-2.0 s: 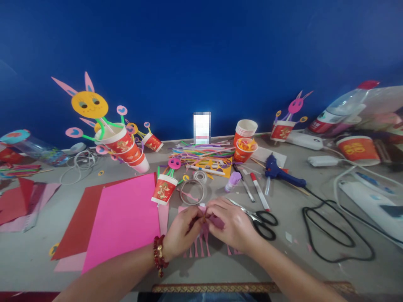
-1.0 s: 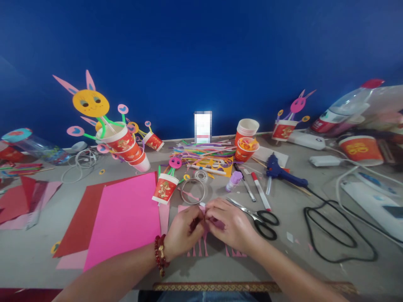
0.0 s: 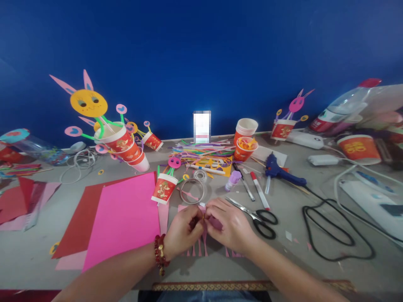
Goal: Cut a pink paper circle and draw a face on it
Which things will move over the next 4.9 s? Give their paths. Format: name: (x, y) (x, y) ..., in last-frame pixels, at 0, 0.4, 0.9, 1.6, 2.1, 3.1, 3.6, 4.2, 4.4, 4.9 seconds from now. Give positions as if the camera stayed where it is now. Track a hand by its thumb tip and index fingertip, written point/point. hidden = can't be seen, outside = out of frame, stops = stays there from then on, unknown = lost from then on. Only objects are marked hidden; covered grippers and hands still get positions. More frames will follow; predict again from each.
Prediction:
left hand: (200, 222)/(201, 225) (199, 221)/(201, 225) (200, 220)/(200, 225) (202, 223)/(203, 226) (202, 223)/(200, 226) (199, 212)/(195, 219) (200, 211)/(198, 219) (202, 215)/(199, 223) (202, 216)/(198, 222) (197, 209)/(195, 213)
right hand: (210, 221)/(209, 222) (213, 220)/(212, 223) (212, 221)/(209, 220) (210, 218)/(209, 223) (210, 220)/(208, 224) (218, 206)/(215, 208) (210, 211)/(206, 214) (208, 209)/(207, 215) (209, 214)/(205, 212) (210, 212)/(213, 213)

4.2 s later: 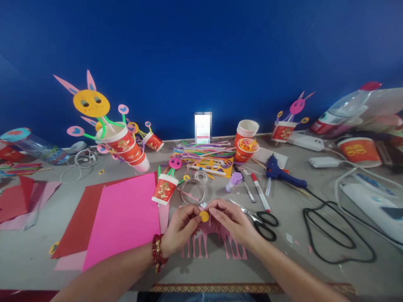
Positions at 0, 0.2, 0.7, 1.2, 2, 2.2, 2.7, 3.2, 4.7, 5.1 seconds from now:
red paper cup puppet with pink bunny face: (165, 189) (165, 189) (165, 189) (165, 189) (165, 189) (164, 187) (185, 207) (189, 218) (186, 224) (186, 225)
small yellow paper circle with blue heart: (204, 216) (204, 217) (207, 213) (205, 216) (208, 208) (207, 208) (210, 226) hidden (174, 195) (174, 194)
left hand: (203, 216)/(199, 223) (202, 217)/(199, 223) (198, 210)/(196, 214) (205, 215)/(199, 220) (167, 184)/(157, 168) (167, 183)/(159, 169) (188, 210)/(177, 188) (192, 224)/(185, 196) (193, 227)/(184, 189) (194, 227)/(183, 189)
right hand: (209, 210)/(207, 216) (210, 215)/(206, 213) (210, 213)/(214, 214) (209, 210)/(211, 212) (210, 211)/(216, 214) (211, 210)/(216, 214) (216, 228)/(215, 230) (223, 213)/(226, 218) (178, 195)/(181, 196) (179, 193)/(182, 195)

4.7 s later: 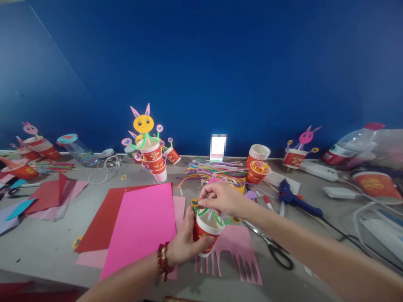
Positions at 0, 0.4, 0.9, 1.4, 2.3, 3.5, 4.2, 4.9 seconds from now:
red paper cup puppet with pink bunny face: (207, 230) (207, 230) (208, 231) (207, 227) (212, 214) (211, 217) stops
left hand: (211, 236)/(203, 200) (212, 236)/(203, 199) (213, 240)/(205, 204) (210, 237)/(203, 204) (192, 215)/(193, 195) (189, 203)/(191, 201) stops
right hand: (200, 203)/(202, 205) (200, 202)/(203, 205) (198, 207)/(198, 205) (201, 200)/(197, 186) (212, 231)/(214, 204) (211, 235)/(213, 203) stops

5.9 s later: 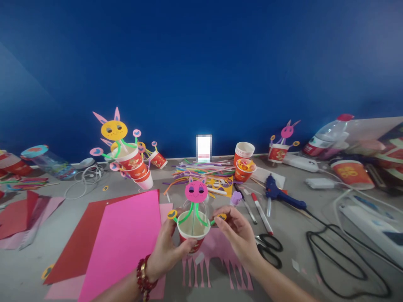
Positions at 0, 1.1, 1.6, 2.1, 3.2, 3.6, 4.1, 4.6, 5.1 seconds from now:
small yellow paper circle with blue heart: (172, 215) (172, 215) (171, 215) (170, 215) (166, 238) (166, 238) (167, 234) (163, 214) (170, 210)
left hand: (193, 237)/(188, 215) (192, 237)/(188, 215) (193, 236)/(187, 214) (192, 235)/(187, 213) (193, 236)/(187, 210) (192, 234)/(186, 210) (191, 232)/(190, 210) (186, 232)/(181, 210) (192, 235)/(189, 212)
right hand: (217, 217)/(216, 218) (219, 216)/(220, 222) (218, 217)/(218, 217) (215, 219)/(217, 216) (214, 231)/(213, 226) (219, 233)/(216, 228) (219, 230)/(217, 228) (210, 228)/(207, 217) (198, 240)/(198, 224)

